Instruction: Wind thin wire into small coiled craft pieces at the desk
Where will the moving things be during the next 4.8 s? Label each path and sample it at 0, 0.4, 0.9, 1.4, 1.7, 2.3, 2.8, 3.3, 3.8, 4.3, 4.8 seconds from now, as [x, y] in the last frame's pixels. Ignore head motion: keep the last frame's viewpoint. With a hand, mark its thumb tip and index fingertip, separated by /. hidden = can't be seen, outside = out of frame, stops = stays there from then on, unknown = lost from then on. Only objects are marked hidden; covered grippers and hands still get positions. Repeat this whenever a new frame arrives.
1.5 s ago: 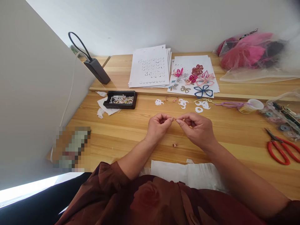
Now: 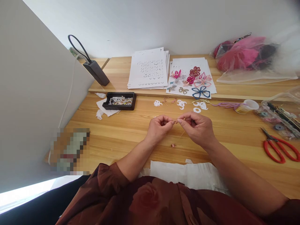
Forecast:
small copper-colored spool: [173, 145] [173, 145] [173, 145] [173, 145] [173, 145] [173, 145] [174, 144] [177, 138] [177, 137] [176, 141] [176, 141]
right hand: [179, 120]/[179, 121] [178, 118]/[179, 120] [173, 122]/[177, 124] [177, 123]/[178, 123] [178, 119]/[179, 121] [172, 124]/[176, 126] [179, 121]/[178, 122] [178, 120]/[179, 121] [176, 119]/[178, 121] [171, 125]/[175, 128] [178, 122]/[179, 123]

